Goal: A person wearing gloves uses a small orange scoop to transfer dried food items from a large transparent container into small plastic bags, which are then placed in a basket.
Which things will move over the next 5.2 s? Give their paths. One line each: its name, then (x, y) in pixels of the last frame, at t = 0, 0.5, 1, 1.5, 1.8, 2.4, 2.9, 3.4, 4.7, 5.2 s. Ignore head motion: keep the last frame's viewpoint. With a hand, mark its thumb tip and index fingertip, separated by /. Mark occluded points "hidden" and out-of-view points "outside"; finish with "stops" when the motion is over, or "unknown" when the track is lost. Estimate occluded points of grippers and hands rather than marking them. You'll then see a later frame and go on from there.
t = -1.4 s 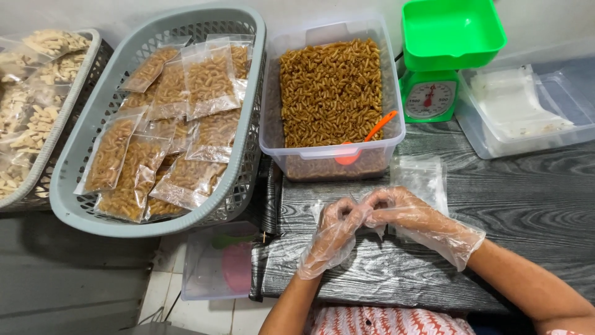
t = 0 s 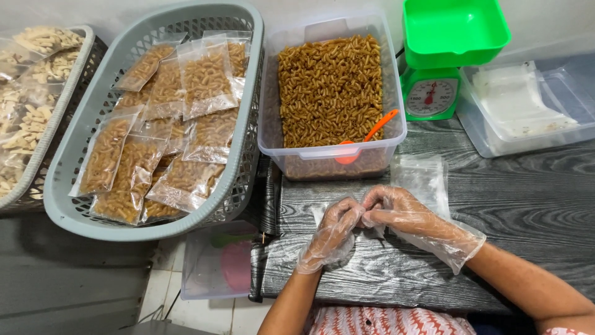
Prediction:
left hand: (365, 206)/(370, 213) (371, 210)/(374, 218) (366, 209)/(365, 221) (368, 214)/(362, 220) (364, 210)/(365, 219) (371, 214)/(365, 203) (384, 238)/(351, 182) (367, 208)/(341, 192) (362, 205)/(365, 211) (364, 205)/(367, 218)
right hand: (366, 219)/(362, 208) (365, 219)/(361, 211) (363, 220)/(364, 216) (363, 220)/(364, 218) (365, 218)/(364, 210) (369, 216)/(361, 197) (366, 213)/(363, 197) (368, 203)/(364, 195) (363, 213)/(359, 208) (366, 218)/(360, 214)

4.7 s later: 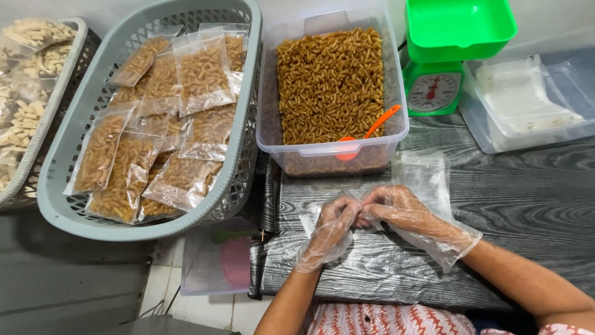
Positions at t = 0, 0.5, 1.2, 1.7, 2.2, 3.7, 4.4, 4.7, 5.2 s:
small clear plastic bag: (340, 216) (338, 216) (338, 216) (340, 217) (341, 219) (339, 218) (347, 221) (345, 208) (320, 190)
left hand: (362, 203)/(365, 209) (364, 203)/(368, 216) (366, 205)/(369, 215) (362, 203)/(370, 217) (358, 207)/(364, 218) (365, 208)/(364, 210) (370, 218)/(369, 220) (382, 217)/(351, 177) (377, 185)/(344, 150)
right hand: (363, 211)/(359, 206) (366, 216)/(360, 212) (360, 219)/(358, 214) (360, 220)/(359, 205) (361, 216)/(358, 214) (362, 220)/(359, 200) (366, 209)/(356, 202) (369, 198)/(360, 190) (380, 180)/(359, 180)

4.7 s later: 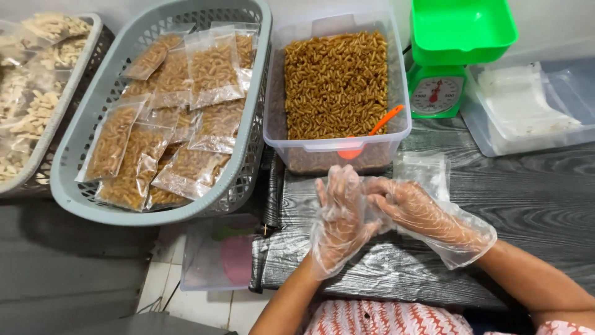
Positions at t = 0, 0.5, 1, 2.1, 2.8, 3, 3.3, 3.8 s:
small orange scoop: (370, 134) (370, 134) (370, 134) (370, 134) (347, 105) (352, 113) (357, 121) (323, 50)
small clear plastic bag: (348, 205) (325, 184) (336, 137) (322, 93) (317, 84) (317, 84) (317, 85) (312, 86)
left hand: (384, 214)/(355, 172) (380, 180)/(350, 145) (398, 146)/(392, 137) (338, 105)/(315, 86) (320, 96)/(305, 71) (321, 95)/(305, 69) (319, 96)/(302, 72) (327, 93)/(303, 77)
right hand: (372, 196)/(363, 188) (383, 176)/(363, 176) (361, 153)/(368, 151) (349, 90)/(349, 83) (350, 126)/(360, 117) (351, 136)/(359, 128) (378, 115)/(380, 110) (384, 18)/(388, 8)

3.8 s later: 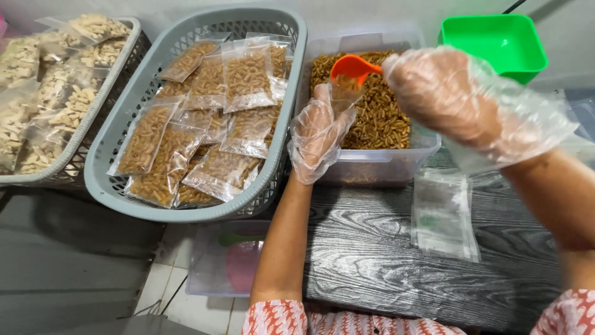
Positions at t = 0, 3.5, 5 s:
small orange scoop: (367, 68) (375, 115) (370, 111)
left hand: (357, 108)/(334, 92) (351, 112)/(345, 97) (360, 112)/(336, 88)
right hand: (423, 41)/(430, 33) (401, 111)/(402, 123) (415, 87)/(418, 75)

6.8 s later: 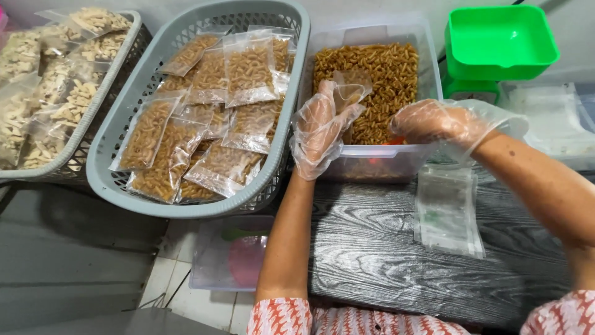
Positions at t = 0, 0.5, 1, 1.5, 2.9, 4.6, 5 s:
small orange scoop: (398, 140) (410, 105) (378, 52) (382, 129) (391, 55) (402, 133) (390, 141)
left hand: (369, 107)/(345, 90) (362, 103)/(344, 96) (363, 105)/(347, 97) (367, 108)/(347, 92) (360, 107)/(344, 100) (359, 107)/(342, 98) (354, 113)/(357, 95)
right hand: (406, 140)/(407, 134) (444, 87)/(425, 98) (429, 56)/(424, 58) (398, 123)/(410, 129) (440, 54)/(432, 56) (412, 109)/(418, 119) (356, 95)/(353, 93)

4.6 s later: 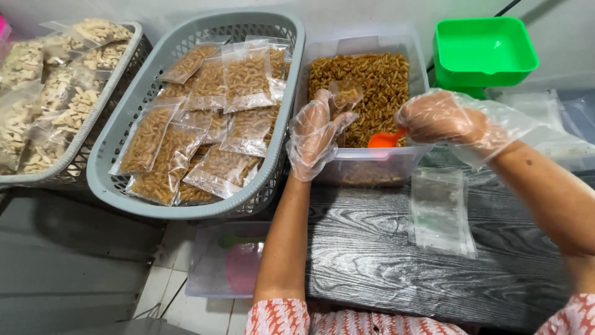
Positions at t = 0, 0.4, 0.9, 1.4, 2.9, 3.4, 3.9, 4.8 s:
small orange scoop: (394, 139) (383, 147) stops
small clear plastic bag: (343, 104) (342, 104) (353, 97) (362, 87) (412, 51) (480, 48) (485, 59) (484, 33)
left hand: (352, 113)/(336, 105) (348, 119)/(350, 102) (355, 126)/(353, 89) (336, 101)/(360, 110) (332, 107)/(338, 103) (359, 110)/(353, 116) (366, 113)/(354, 117) (363, 118)/(353, 102)
right hand: (403, 115)/(410, 125) (350, 102)/(347, 101) (370, 67)/(373, 75) (371, 68)/(373, 68) (469, 7)/(464, 23) (505, 37)/(497, 46) (508, 76)/(519, 67) (518, 8)/(522, 2)

